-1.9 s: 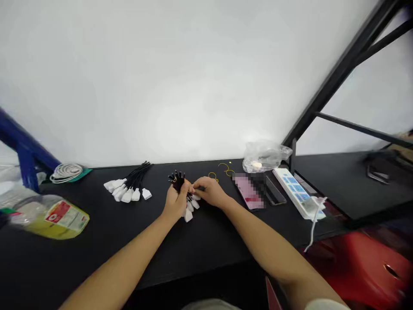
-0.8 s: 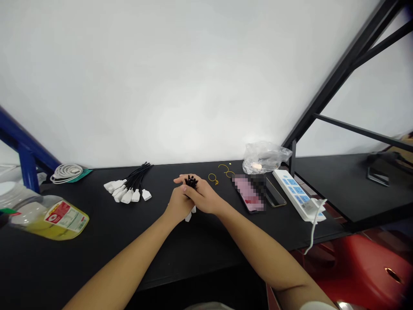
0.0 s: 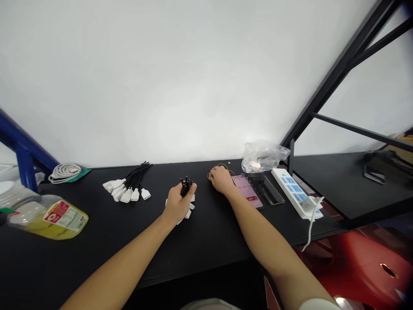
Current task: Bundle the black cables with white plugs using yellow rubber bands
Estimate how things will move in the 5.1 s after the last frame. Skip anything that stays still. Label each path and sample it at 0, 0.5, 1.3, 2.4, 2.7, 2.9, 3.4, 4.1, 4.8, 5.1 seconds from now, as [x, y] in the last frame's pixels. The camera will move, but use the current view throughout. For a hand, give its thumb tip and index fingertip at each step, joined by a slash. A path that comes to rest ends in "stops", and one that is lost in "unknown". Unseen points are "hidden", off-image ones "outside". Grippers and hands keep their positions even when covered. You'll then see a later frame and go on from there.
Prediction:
bundle of black cables with white plugs: [186, 197] [186, 196] [185, 196] [189, 194] [183, 194] [185, 196] [190, 197] [195, 195] [196, 193] [186, 191]
yellow rubber band: [210, 177] [197, 182] [197, 184] [192, 193] [188, 194] [197, 183] [200, 179] [199, 184] [196, 186] [193, 185]
left hand: [195, 185]/[187, 197] [194, 184]/[193, 179] [194, 186]/[191, 192] [198, 187]/[195, 187] [194, 179]/[191, 187] [194, 181]/[192, 187] [197, 185]/[195, 193] [203, 192]/[204, 194] [203, 195]/[197, 181] [188, 184]/[190, 185]
right hand: [211, 178]/[211, 179] [199, 180]/[201, 180] [204, 179]/[204, 178] [189, 211]/[192, 171] [190, 207]/[193, 205] [205, 175]/[211, 188] [205, 176]/[199, 168] [191, 195]/[192, 180] [193, 191]/[197, 177] [198, 189]/[195, 174]

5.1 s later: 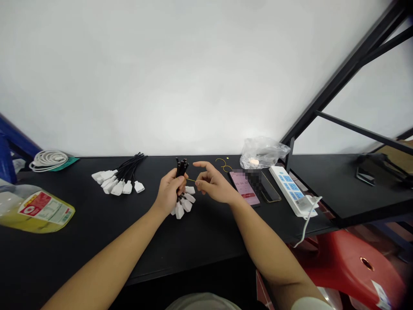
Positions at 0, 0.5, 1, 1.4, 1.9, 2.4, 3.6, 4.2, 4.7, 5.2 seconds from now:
bundle of black cables with white plugs: [182, 185] [192, 187] [196, 188] [196, 188] [194, 184] [194, 164] [193, 150] stops
yellow rubber band: [190, 180] [201, 172] [201, 176] [199, 181] [195, 176] [195, 155] [196, 143] stops
yellow rubber band: [227, 169] [227, 169] [227, 169] [227, 169] [227, 169] [227, 169] [222, 168] [202, 180] [205, 168] hidden
left hand: [185, 178]/[187, 179] [196, 181]/[198, 185] [203, 187]/[203, 192] [197, 189]/[197, 194] unknown
right hand: [195, 184]/[192, 168] [202, 167]/[204, 160] [193, 179]/[197, 162] [189, 184]/[193, 176] [189, 179]/[187, 180] [189, 155]/[192, 160] [224, 169]/[221, 166] [206, 170]/[209, 164] [214, 166]/[213, 165] [186, 182]/[183, 178]

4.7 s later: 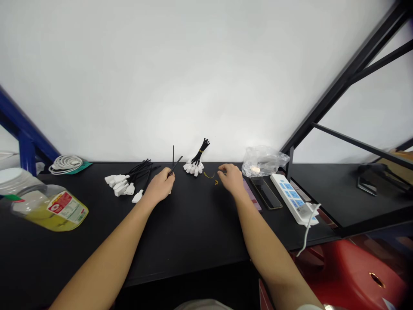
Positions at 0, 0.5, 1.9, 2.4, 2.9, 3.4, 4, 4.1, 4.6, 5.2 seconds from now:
left hand: [172, 177]/[174, 179] [196, 186]/[201, 184] [197, 186]/[201, 189] [170, 176]/[164, 171] [155, 182]/[154, 176] [199, 185]/[193, 185] [146, 176]/[148, 173] [150, 173]/[152, 172] [196, 186]/[199, 181] [201, 197]/[200, 195]
right hand: [217, 172]/[216, 172] [192, 186]/[188, 183] [202, 186]/[200, 180] [201, 178]/[200, 183] [202, 177]/[202, 180] [196, 183]/[196, 185] [199, 180]/[200, 184] [199, 180]/[201, 184] [198, 182]/[198, 184] [196, 185]/[195, 186]

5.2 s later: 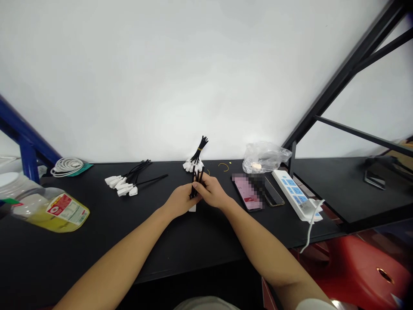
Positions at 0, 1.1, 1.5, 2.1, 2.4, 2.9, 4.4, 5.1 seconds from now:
bunch of black cables with white plugs: [128, 179] [197, 186] stops
left hand: [201, 195]/[200, 194] [152, 170]/[155, 167] [182, 173]/[184, 167] [184, 177]/[182, 167] [150, 176]/[149, 173] [190, 180]/[190, 179] [186, 185]/[186, 182] [178, 173]/[179, 171]

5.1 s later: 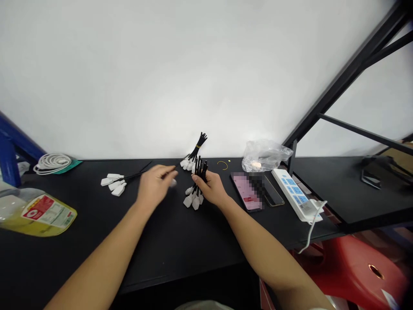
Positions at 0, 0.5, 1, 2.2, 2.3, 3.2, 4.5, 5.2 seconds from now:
left hand: [175, 171]/[176, 169] [149, 175]/[151, 171] [190, 178]/[192, 175] [199, 202]/[198, 180] [201, 202]/[202, 186] [162, 177]/[158, 172] [140, 174]/[137, 173] [200, 194]/[194, 173]
right hand: [193, 176]/[196, 181] [197, 173]/[205, 182] [194, 174]/[198, 180] [189, 174]/[195, 179] [188, 175]/[197, 181] [193, 173]/[197, 181] [194, 171]/[194, 177] [190, 174]/[193, 178]

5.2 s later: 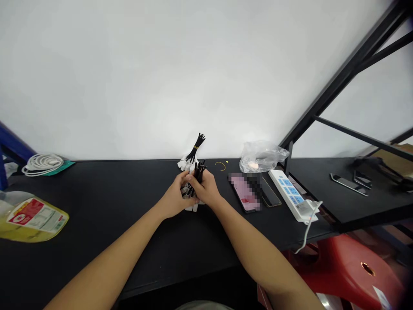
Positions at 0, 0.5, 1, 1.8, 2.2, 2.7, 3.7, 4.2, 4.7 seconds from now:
bunch of black cables with white plugs: [194, 184] [187, 188] [175, 186] [178, 191] [178, 192] [176, 194] [184, 196] [189, 193] hidden
yellow rubber band: hidden hidden [200, 176] [188, 176] [188, 177] [203, 172] stops
small twisted yellow rubber band: hidden hidden [203, 185] hidden hidden [190, 186] [195, 184] [199, 176] [180, 203]
left hand: [198, 196]/[192, 174] [196, 195]/[198, 182] [187, 181]/[185, 180] [189, 178]/[187, 180] [188, 180]/[187, 184] [188, 182]/[186, 186] [197, 185]/[192, 188] [196, 193]/[195, 188] unknown
right hand: [188, 176]/[191, 179] [175, 188]/[184, 184] [206, 170]/[207, 171] [190, 181]/[191, 179] [190, 183]/[192, 181] [194, 189]/[190, 192] [191, 177]/[198, 187] [190, 192]/[190, 167] [166, 241]/[174, 229]

